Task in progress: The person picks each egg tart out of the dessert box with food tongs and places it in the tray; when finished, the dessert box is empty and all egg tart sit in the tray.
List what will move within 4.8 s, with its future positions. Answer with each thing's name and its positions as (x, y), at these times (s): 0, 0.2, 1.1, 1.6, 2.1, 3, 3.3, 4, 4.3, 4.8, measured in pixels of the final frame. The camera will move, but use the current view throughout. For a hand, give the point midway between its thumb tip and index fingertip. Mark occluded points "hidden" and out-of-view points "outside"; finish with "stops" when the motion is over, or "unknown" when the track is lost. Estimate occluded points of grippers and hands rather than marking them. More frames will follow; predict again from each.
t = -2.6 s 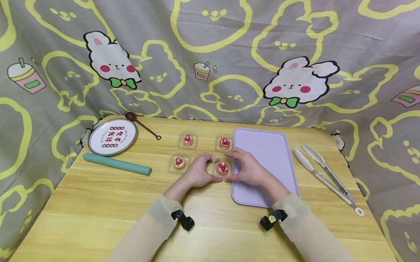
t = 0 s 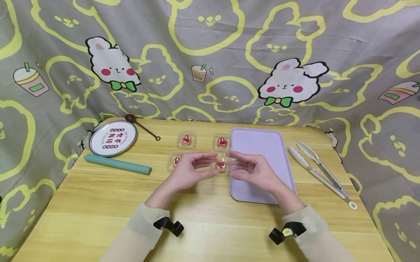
clear plastic dome lid: (222, 163) (222, 163) (219, 186) stops
clear plastic dome lid: (175, 161) (175, 161) (175, 161) (175, 161) (175, 161) (179, 164) (181, 165) (180, 165) (181, 164) (196, 156)
left hand: (217, 164) (217, 161) (213, 189) (214, 190) (199, 177) (177, 161) (181, 163) stops
right hand: (230, 164) (229, 163) (225, 190) (227, 190) (231, 181) (193, 161) (185, 162) (183, 169) (183, 167) (198, 158)

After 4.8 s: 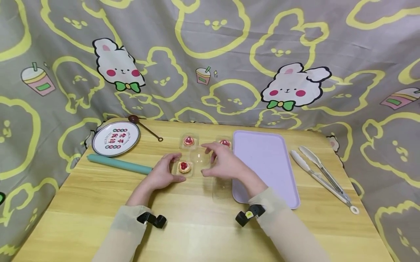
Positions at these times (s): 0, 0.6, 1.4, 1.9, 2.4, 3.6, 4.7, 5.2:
clear plastic dome lid: (200, 157) (214, 162) (223, 158) (222, 163) (222, 169) (197, 186) (201, 188) (201, 188)
left hand: (183, 167) (205, 159) (215, 159) (213, 163) (216, 168) (189, 186) (189, 174) (211, 146)
right hand: (202, 160) (219, 163) (231, 161) (230, 164) (229, 167) (201, 189) (210, 178) (231, 148)

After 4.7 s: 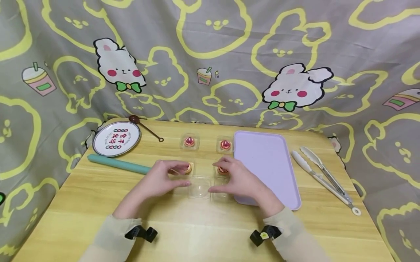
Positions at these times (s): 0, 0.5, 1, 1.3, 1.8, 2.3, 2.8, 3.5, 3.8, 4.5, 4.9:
clear plastic dome lid: (225, 145) (225, 145) (226, 145) (225, 145) (226, 144) (227, 144) (228, 144) (229, 142) (228, 149) (227, 155) (224, 163)
left hand: (190, 175) (212, 146) (221, 142) (223, 145) (224, 145) (227, 147) (227, 148) (225, 141) (226, 145) (221, 157) (217, 165)
right hand: (211, 179) (232, 149) (231, 143) (230, 145) (229, 145) (230, 145) (230, 146) (235, 142) (235, 149) (237, 159) (233, 167)

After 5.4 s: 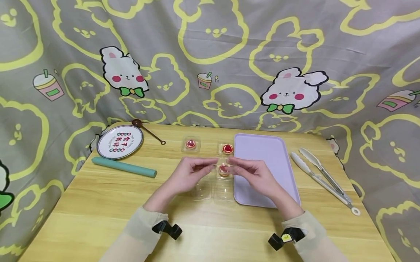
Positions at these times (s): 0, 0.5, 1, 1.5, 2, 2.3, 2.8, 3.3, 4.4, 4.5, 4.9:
clear plastic dome lid: (223, 166) (222, 171) (213, 173) (187, 179) (177, 189) stops
left hand: (215, 166) (215, 169) (206, 173) (180, 180) (168, 190) (170, 192) (166, 182) (176, 160) (188, 143) (189, 145) (191, 150)
right hand: (231, 166) (228, 171) (220, 175) (193, 182) (182, 191) (183, 192) (190, 185) (209, 161) (195, 143) (195, 144) (195, 149)

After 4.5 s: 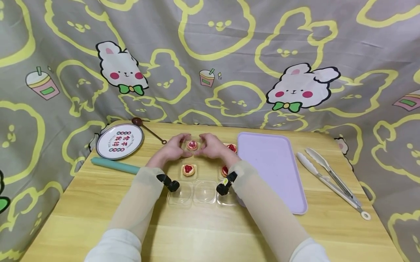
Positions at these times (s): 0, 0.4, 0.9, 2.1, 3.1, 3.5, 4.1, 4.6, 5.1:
clear plastic dome lid: (192, 146) (192, 147) (192, 145) (210, 147) (215, 157) (216, 164) (216, 171) (217, 173) (197, 175)
left hand: (191, 145) (193, 150) (192, 148) (190, 138) (209, 157) (210, 164) (212, 172) (210, 173) (190, 175)
right hand: (197, 144) (197, 149) (196, 148) (213, 149) (225, 157) (224, 163) (224, 168) (223, 173) (203, 178)

